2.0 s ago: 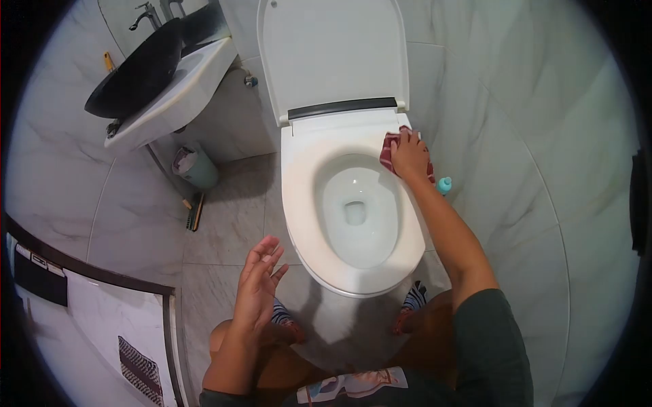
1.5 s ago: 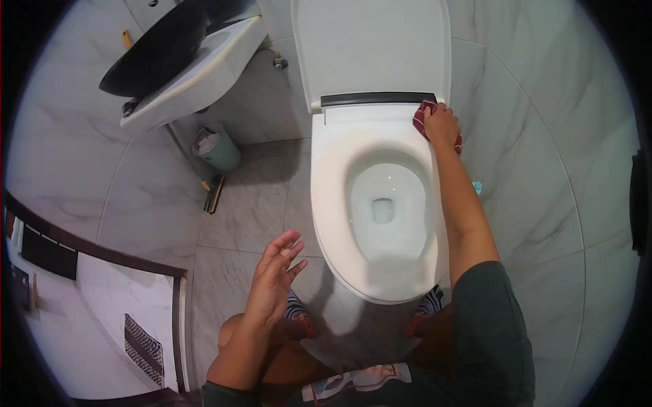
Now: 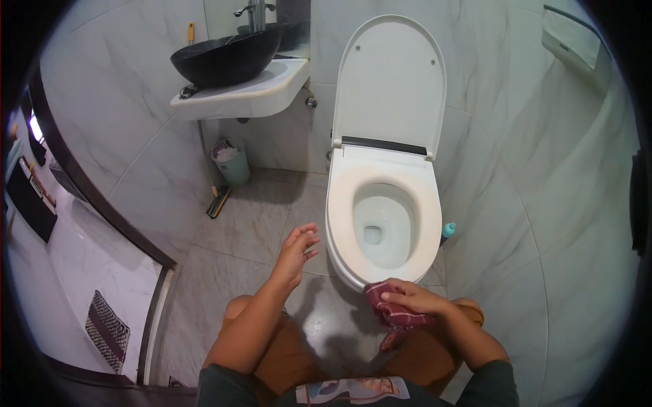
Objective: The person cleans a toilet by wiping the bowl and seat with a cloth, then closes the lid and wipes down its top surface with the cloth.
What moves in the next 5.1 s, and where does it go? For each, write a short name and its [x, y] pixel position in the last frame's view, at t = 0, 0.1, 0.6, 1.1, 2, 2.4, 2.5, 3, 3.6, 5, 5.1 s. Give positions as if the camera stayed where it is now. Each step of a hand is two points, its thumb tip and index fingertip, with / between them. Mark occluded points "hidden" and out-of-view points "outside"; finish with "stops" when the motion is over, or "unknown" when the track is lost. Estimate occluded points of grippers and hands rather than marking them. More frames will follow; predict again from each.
maroon striped cloth: [395, 307] [398, 303] [388, 327] [414, 297] [414, 311] [412, 325] [410, 329] [414, 332] [402, 257] [425, 191] [425, 204]
white toilet lid: [390, 83] [390, 83] [390, 83] [392, 93] [388, 97] [380, 194] [386, 200] [385, 213] stops
left hand: [310, 232]/[315, 226] [309, 231]/[313, 226] [332, 189]/[328, 186] [348, 103]/[332, 101] [343, 120]/[330, 116] [328, 171]/[327, 168] [338, 189]/[334, 178] [326, 247]/[336, 219] [339, 232]/[333, 230] [337, 211]/[322, 200] [337, 212]/[322, 200]
right hand: [381, 298]/[375, 297] [383, 295]/[377, 294] [394, 334]/[387, 318] [421, 310]/[416, 292] [420, 316]/[410, 299] [408, 326]/[393, 308] [404, 329]/[388, 312] [408, 333]/[389, 319] [398, 269]/[409, 243] [422, 196]/[432, 185] [421, 210]/[430, 197]

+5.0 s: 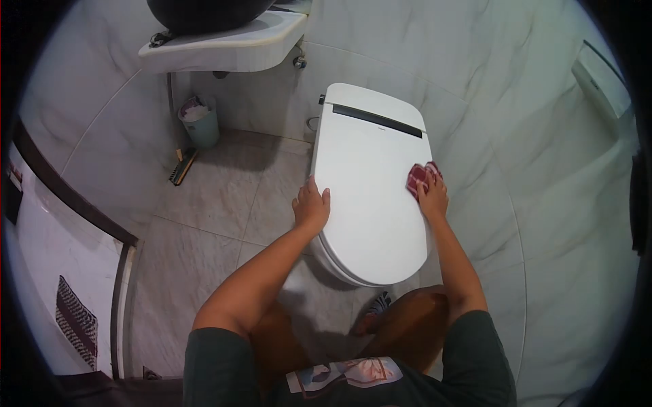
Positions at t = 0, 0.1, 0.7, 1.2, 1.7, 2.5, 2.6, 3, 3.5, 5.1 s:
maroon striped cloth: [421, 179] [421, 193] [367, 193] [421, 170] [419, 162] stops
right hand: [418, 183]/[429, 173] [416, 200]/[426, 186] [362, 207]/[369, 183] [417, 170]/[429, 162] [416, 162]/[429, 156] stops

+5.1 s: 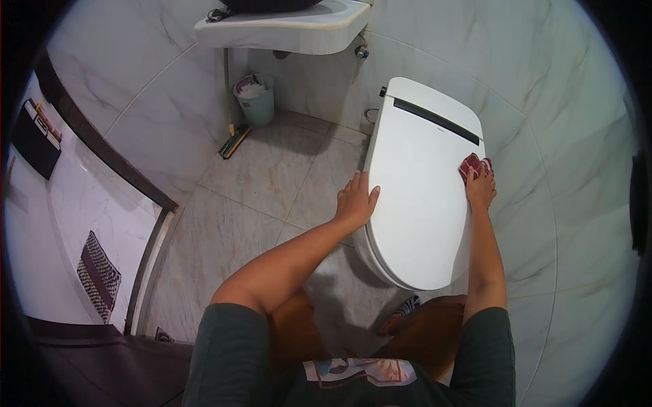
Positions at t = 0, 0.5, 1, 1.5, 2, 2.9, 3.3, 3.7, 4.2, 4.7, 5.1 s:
maroon striped cloth: [474, 169] [473, 169] [473, 169] [473, 169] [473, 169] [473, 169] [473, 169] [472, 169] [472, 168] [472, 169] [419, 172]
right hand: [470, 169]/[484, 164] [471, 169]/[484, 165] [470, 169]/[484, 165] [470, 169]/[484, 165] [470, 169]/[484, 164] [470, 169]/[483, 164] [470, 169]/[483, 164] [470, 168]/[483, 164] [470, 169]/[483, 164] [469, 169]/[483, 164] [406, 177]/[420, 160]

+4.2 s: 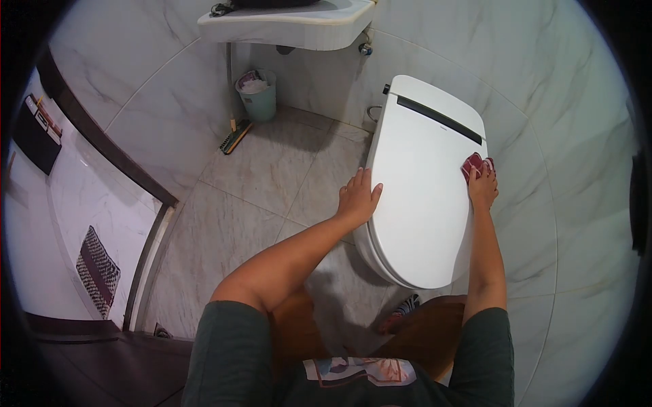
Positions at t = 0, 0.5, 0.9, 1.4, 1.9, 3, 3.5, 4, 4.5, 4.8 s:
maroon striped cloth: [476, 168] [476, 169] [423, 171] [414, 188] [478, 217] [465, 218] [465, 217] [455, 221] [442, 226] [441, 225]
right hand: [473, 168]/[486, 164] [473, 168]/[486, 164] [410, 176]/[424, 159] [404, 198]/[416, 176] [469, 222]/[485, 209] [453, 219]/[468, 204] [453, 219]/[468, 204] unknown

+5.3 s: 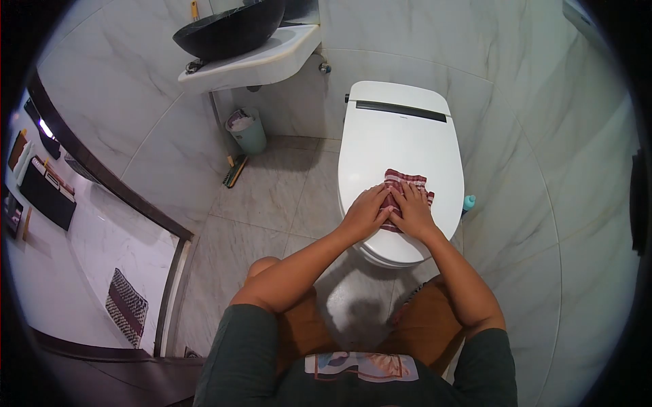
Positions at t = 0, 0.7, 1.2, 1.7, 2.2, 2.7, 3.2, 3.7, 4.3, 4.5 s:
maroon striped cloth: [404, 199] [404, 200] [403, 199] [399, 202] [399, 202] [398, 202] [397, 195] [397, 154] [394, 119] [394, 117]
left hand: [390, 209]/[388, 188] [389, 210]/[387, 189] [390, 211]/[387, 189] [391, 206]/[382, 188] [386, 211]/[383, 191] [385, 211]/[382, 191] [394, 200]/[390, 181] [392, 155]/[388, 140] [389, 115]/[382, 104] [389, 112]/[382, 100]

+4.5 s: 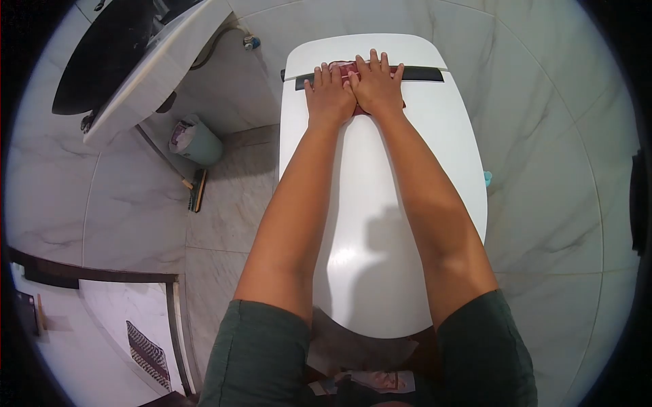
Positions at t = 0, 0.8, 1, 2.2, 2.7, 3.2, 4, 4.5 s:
maroon striped cloth: [357, 88] [365, 160] [367, 193] [363, 219] stops
right hand: [353, 75]/[361, 56] [359, 152]/[371, 125] [360, 192]/[371, 159] [358, 213]/[368, 179] stops

